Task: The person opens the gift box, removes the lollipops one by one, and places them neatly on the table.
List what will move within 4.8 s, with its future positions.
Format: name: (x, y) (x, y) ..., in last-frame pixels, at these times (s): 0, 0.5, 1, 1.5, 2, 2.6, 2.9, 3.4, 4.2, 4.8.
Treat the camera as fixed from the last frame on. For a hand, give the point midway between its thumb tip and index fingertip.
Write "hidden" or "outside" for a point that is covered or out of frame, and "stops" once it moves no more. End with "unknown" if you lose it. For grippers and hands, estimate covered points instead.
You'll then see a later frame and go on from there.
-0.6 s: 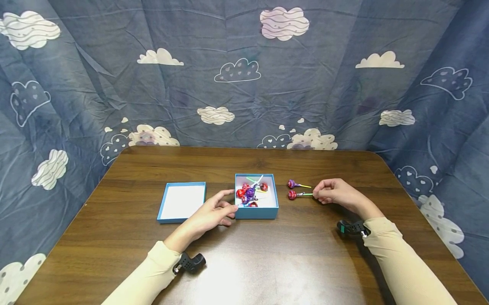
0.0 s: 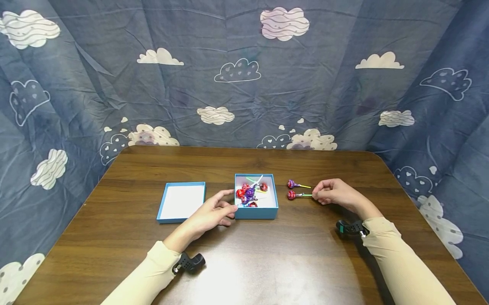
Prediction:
bright red lollipop with white stick: (241, 193) (241, 193) (241, 193) (241, 193) (241, 193) (241, 193) (241, 193) (240, 193) (247, 187) (257, 185)
right hand: (319, 196) (320, 196) (319, 192) (303, 180) (279, 178) (266, 182) (264, 184) (260, 184) (266, 180) (279, 179)

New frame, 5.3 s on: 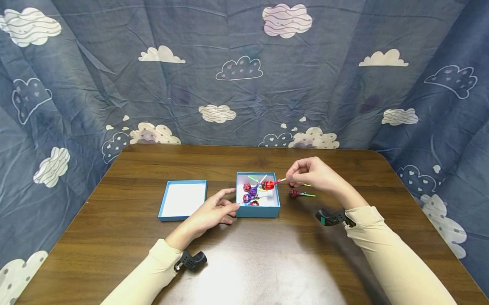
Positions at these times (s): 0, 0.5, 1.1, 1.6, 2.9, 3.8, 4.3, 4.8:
bright red lollipop with white stick: (271, 184) (283, 183) (294, 192) (297, 201) stops
right hand: (295, 179) (307, 178) (317, 187) (321, 195) (321, 202) (320, 201) (321, 197) (319, 187)

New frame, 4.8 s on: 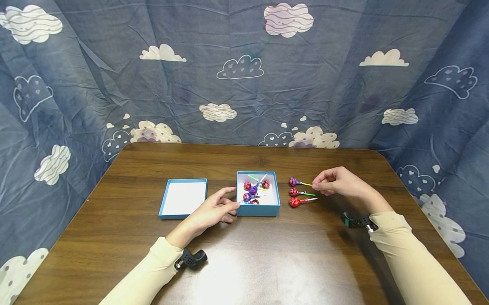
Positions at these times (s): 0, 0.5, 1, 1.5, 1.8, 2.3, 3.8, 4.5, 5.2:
right hand: (319, 187) (307, 178) (292, 173) (282, 173) (278, 173) (275, 175) (276, 182) (275, 182) (278, 179)

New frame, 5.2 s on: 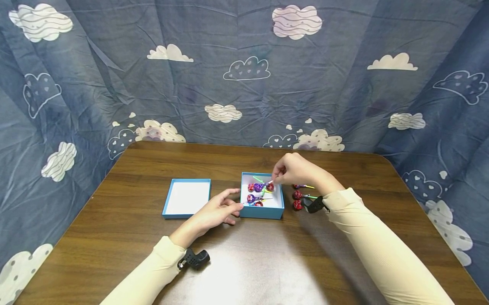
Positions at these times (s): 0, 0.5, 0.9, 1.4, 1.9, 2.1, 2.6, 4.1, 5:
purple lollipop with white stick: (260, 186) (266, 186) (276, 187) (293, 191) (300, 204) (300, 207) (301, 212) stops
right hand: (282, 181) (289, 183) (301, 186) (317, 193) (322, 204) (324, 208) (324, 214) (324, 208) (299, 184)

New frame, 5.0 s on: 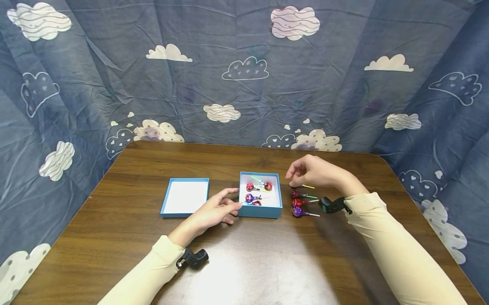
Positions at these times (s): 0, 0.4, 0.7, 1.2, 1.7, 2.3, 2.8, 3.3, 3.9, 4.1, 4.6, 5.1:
dark red lollipop with green stick: (258, 203) (258, 203) (258, 203) (258, 203) (258, 203) (258, 203) (258, 203) (256, 202) (253, 201) (254, 199) (256, 197) (258, 191)
right hand: (297, 184) (283, 182) (276, 184) (273, 187) (271, 190) (272, 192) (272, 192) (273, 191) (274, 191) (274, 191) (275, 190) (279, 186)

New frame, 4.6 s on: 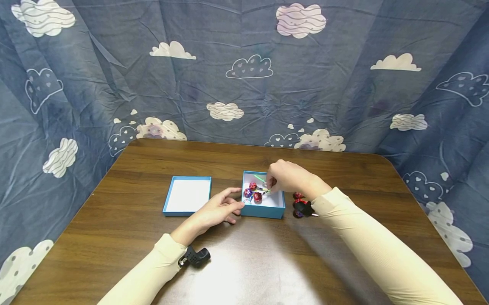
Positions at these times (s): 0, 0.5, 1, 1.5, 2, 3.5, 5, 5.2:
dark red lollipop with green stick: (259, 197) (261, 191) (271, 186) (283, 186) (293, 196) (303, 222) stops
right hand: (278, 190) (283, 186) (292, 185) (304, 189) (313, 200) (324, 225) (324, 222) (322, 216)

